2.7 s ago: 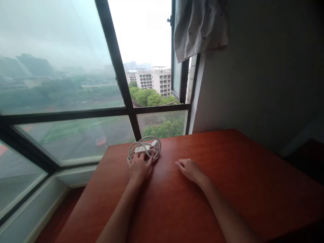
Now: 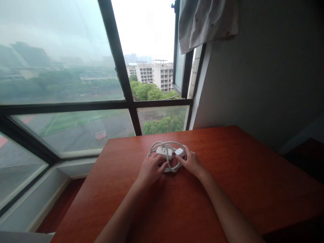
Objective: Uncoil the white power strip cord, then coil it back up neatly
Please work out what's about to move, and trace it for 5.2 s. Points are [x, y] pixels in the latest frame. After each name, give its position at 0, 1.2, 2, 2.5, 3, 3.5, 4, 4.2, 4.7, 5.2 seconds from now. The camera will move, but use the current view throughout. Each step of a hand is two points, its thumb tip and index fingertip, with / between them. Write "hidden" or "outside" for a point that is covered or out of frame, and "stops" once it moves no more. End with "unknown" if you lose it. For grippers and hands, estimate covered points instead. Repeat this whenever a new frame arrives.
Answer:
left hand: [166, 163]/[163, 165] [167, 162]/[165, 165] [155, 156]/[154, 150] [152, 158]/[154, 149] [154, 158]/[156, 151] [154, 159]/[156, 152] [155, 159]/[156, 151] [155, 159]/[156, 151] [151, 159]/[151, 159] [152, 159]/[149, 161]
right hand: [178, 156]/[180, 146] [182, 151]/[185, 147] [183, 153]/[185, 143] [186, 155]/[182, 145] [185, 154]/[183, 145] [186, 153]/[184, 149] [185, 153]/[185, 150] [185, 153]/[186, 152] [185, 153]/[187, 154] [186, 153]/[186, 148]

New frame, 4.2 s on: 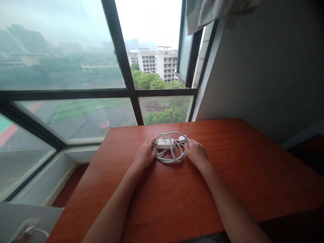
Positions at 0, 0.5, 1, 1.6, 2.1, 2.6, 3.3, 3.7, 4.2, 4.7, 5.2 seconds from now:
white power strip with cord: [169, 146] [169, 146] [169, 146] [175, 152] [178, 150] [175, 150] [177, 151] [177, 150] [177, 151] [179, 149] [179, 149]
left hand: [156, 148]/[157, 140] [152, 148]/[152, 148] [153, 148]/[150, 150] [163, 157]/[159, 160] [164, 154]/[159, 158] [163, 152]/[159, 154] [167, 152]/[167, 155] [167, 149]/[167, 152] [171, 149]/[165, 154] stops
right hand: [186, 143]/[187, 143] [186, 143]/[188, 145] [187, 143]/[187, 139] [180, 146]/[179, 137] [189, 141]/[186, 135] [184, 145]/[178, 135] [183, 143]/[180, 142] [186, 142]/[184, 141] [183, 143]/[180, 142] [187, 141]/[185, 140] [188, 141]/[186, 139]

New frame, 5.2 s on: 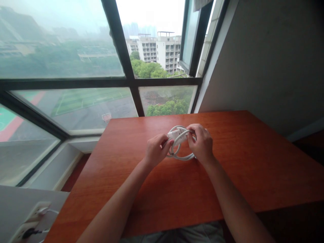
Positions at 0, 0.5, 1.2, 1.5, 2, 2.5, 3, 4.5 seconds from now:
white power strip with cord: [180, 140] [181, 140] [180, 136] [180, 135] [180, 133] [179, 131] [179, 135] [168, 131]
left hand: [172, 141]/[167, 145] [175, 145]/[170, 149] [166, 136]/[164, 142] [167, 136]/[165, 141] [165, 135]/[165, 141] [163, 135]/[163, 139] [172, 142]/[166, 144] [158, 131]/[154, 128]
right hand: [190, 133]/[187, 130] [192, 133]/[189, 131] [167, 147]/[169, 150] [167, 147]/[170, 151] [173, 141]/[173, 144] [175, 139]/[175, 140] [185, 134]/[182, 123] [189, 131]/[193, 120]

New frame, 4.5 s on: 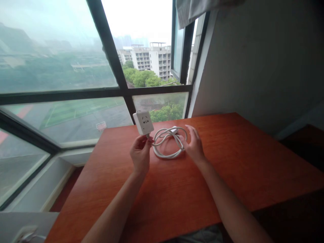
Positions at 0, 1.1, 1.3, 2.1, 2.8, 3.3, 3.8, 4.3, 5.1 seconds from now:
white power strip with cord: [162, 138] [170, 143] [170, 143] [168, 148] [167, 153] [169, 154] [168, 155] [168, 154] [172, 149]
left hand: [152, 139]/[148, 136] [154, 144]/[151, 147] [153, 145]/[149, 151] [159, 146]/[158, 137] [157, 145]/[160, 146] [156, 148]/[158, 149] [158, 149]/[160, 146] [158, 146]/[163, 142] [157, 145]/[159, 140]
right hand: [182, 136]/[185, 125] [188, 134]/[186, 131] [186, 134]/[184, 133] [191, 143]/[187, 144] [188, 147]/[184, 150] [187, 140]/[182, 141] [191, 137]/[187, 138] [196, 134]/[191, 138] [207, 127]/[206, 128]

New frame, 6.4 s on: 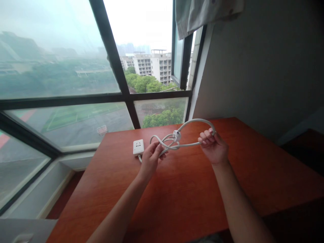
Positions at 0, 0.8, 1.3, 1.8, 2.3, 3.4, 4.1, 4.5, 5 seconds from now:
white power strip with cord: [172, 140] [171, 148] [172, 148] [170, 155] [166, 155] [165, 149] [172, 145] [166, 145] [169, 144]
left hand: [163, 145]/[164, 145] [167, 149]/[171, 149] [165, 147]/[169, 146] [165, 147]/[169, 146] [168, 149]/[170, 148] [162, 160]/[160, 160] [157, 160]/[160, 155] [143, 152]/[147, 149] [142, 153]/[145, 151]
right hand: [214, 132]/[212, 134] [189, 138]/[185, 138] [188, 140]/[191, 127] [177, 155]/[170, 147] [172, 165]/[167, 152] [181, 143]/[178, 140] [197, 133]/[194, 134] [197, 133]/[194, 136] [198, 133]/[194, 137]

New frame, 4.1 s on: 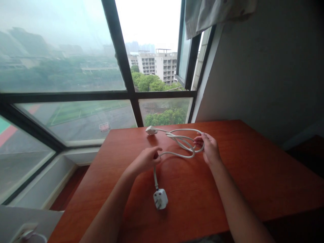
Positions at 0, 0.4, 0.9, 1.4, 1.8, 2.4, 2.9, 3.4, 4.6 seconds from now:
white power strip with cord: [176, 144] [170, 144] [172, 143] [174, 141] [172, 143] [172, 152] [173, 152] [173, 157] [175, 151]
left hand: [161, 158]/[163, 154] [147, 149]/[151, 147] [145, 150]/[149, 149] [155, 150]/[157, 152] [159, 144]/[159, 145] [167, 150]/[165, 148] [168, 151]/[166, 149] [168, 150]/[165, 152] [166, 146]/[169, 141]
right hand: [202, 133]/[198, 134] [202, 133]/[199, 136] [202, 134]/[198, 137] [197, 141]/[189, 139] [187, 148]/[183, 146] [183, 149]/[178, 148] [185, 144]/[182, 143] [158, 145]/[158, 147] [193, 129]/[186, 131]

